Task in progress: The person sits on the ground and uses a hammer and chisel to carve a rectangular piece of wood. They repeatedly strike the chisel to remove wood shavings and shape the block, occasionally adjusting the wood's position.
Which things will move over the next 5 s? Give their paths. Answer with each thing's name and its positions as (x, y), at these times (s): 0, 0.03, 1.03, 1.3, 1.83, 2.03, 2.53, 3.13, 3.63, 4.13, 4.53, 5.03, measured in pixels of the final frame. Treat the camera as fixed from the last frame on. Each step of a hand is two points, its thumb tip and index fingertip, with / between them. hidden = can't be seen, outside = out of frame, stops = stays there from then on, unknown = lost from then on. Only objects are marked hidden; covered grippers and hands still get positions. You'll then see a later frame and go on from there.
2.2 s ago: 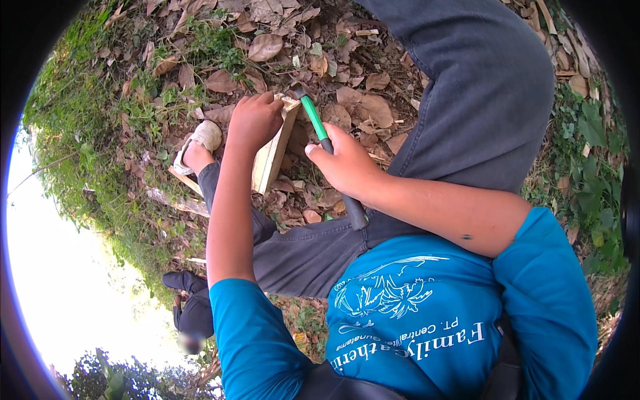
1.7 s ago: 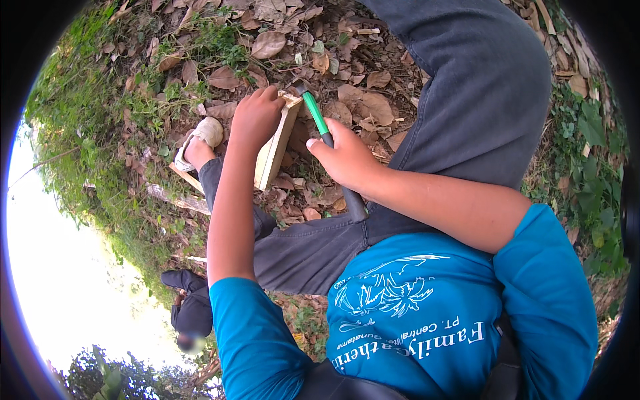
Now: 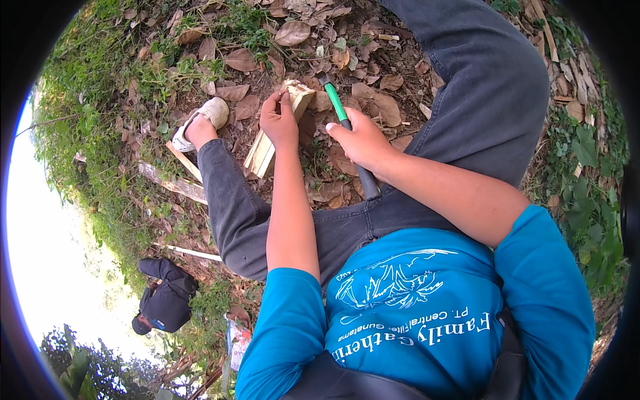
green-handled claw hammer: (347, 128) (347, 127) (344, 117) (331, 111) (319, 99) (325, 103) (312, 98) (327, 103) (305, 105) (280, 112) (284, 112) (273, 117)
pale rectangular wooden block: (277, 129) (277, 128) (275, 132) (275, 131) (278, 130) (277, 129) (279, 129) (277, 127) (277, 127) (283, 119) stops
left hand: (286, 94)/(286, 92) (286, 94)/(285, 92) (295, 90)/(292, 89) (296, 90)/(292, 89) (298, 87)/(296, 86) (298, 85)/(294, 85) (300, 86)/(296, 86) (300, 83)/(296, 84) (295, 117)/(255, 100) (283, 136)/(257, 124) (272, 136)/(257, 122) (272, 134)/(260, 120)
right hand: (329, 125)/(335, 124) (329, 124)/(335, 123) (339, 127)/(333, 105) (334, 124)/(323, 101) (327, 117)/(317, 94) (325, 114)/(316, 93) (315, 114)/(303, 89) (327, 115)/(319, 95) (309, 122)/(296, 96) (286, 134)/(271, 106) (287, 131)/(269, 103) (277, 139)/(258, 104)

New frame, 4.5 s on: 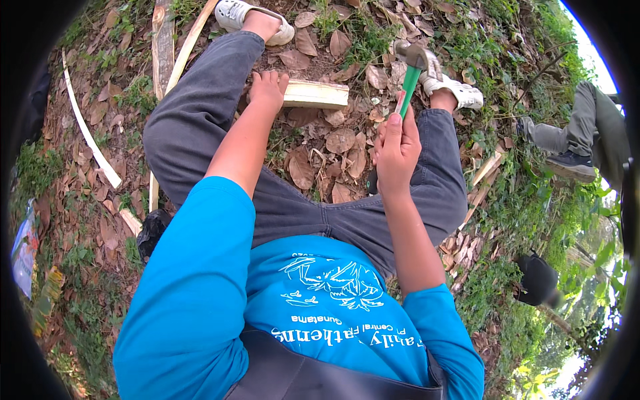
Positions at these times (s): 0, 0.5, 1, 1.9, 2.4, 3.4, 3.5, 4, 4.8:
green-handled claw hammer: (400, 110) (406, 107) (423, 117) (399, 120) (408, 102) (428, 111) (470, 119) (474, 119) (378, 139)
right hand: (392, 116)/(394, 95) (399, 115)/(401, 92) (419, 125)/(417, 99) (394, 123)/(390, 109) (402, 108)/(398, 89) (421, 108)/(407, 103) (445, 117)/(432, 101) (466, 110)/(439, 111) (367, 139)/(367, 153)

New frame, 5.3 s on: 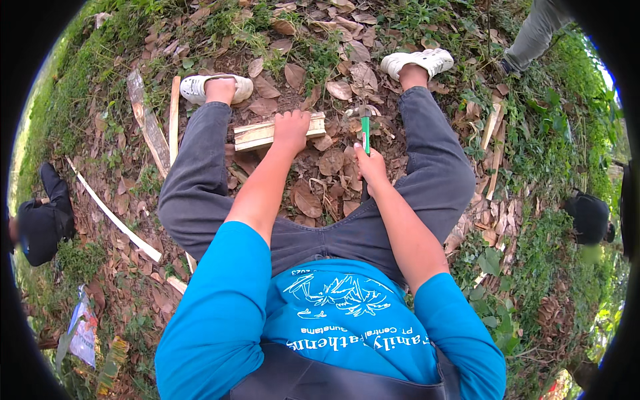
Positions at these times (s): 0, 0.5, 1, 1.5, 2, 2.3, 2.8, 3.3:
green-handled claw hammer: (366, 145) (360, 144) (340, 146) (340, 145) (372, 133) (373, 128) (355, 145) (365, 143)
pale rectangular wooden block: (279, 131) (276, 152) (297, 163) (305, 143) (297, 123) (286, 139) (279, 140) (279, 140)
left hand: (300, 137)/(307, 114) (274, 167)/(260, 137) (277, 166)/(287, 134) (325, 165)/(283, 128) (304, 134)/(289, 94) (285, 149)/(292, 117) (198, 148)/(199, 140) (204, 276)/(204, 273)
right hand: (356, 144)/(355, 157) (349, 135)/(348, 150) (314, 159)/(319, 137) (315, 148)/(326, 141) (373, 119)/(355, 123) (376, 117)/(358, 116) (346, 133)/(344, 135) (357, 135)/(354, 140)

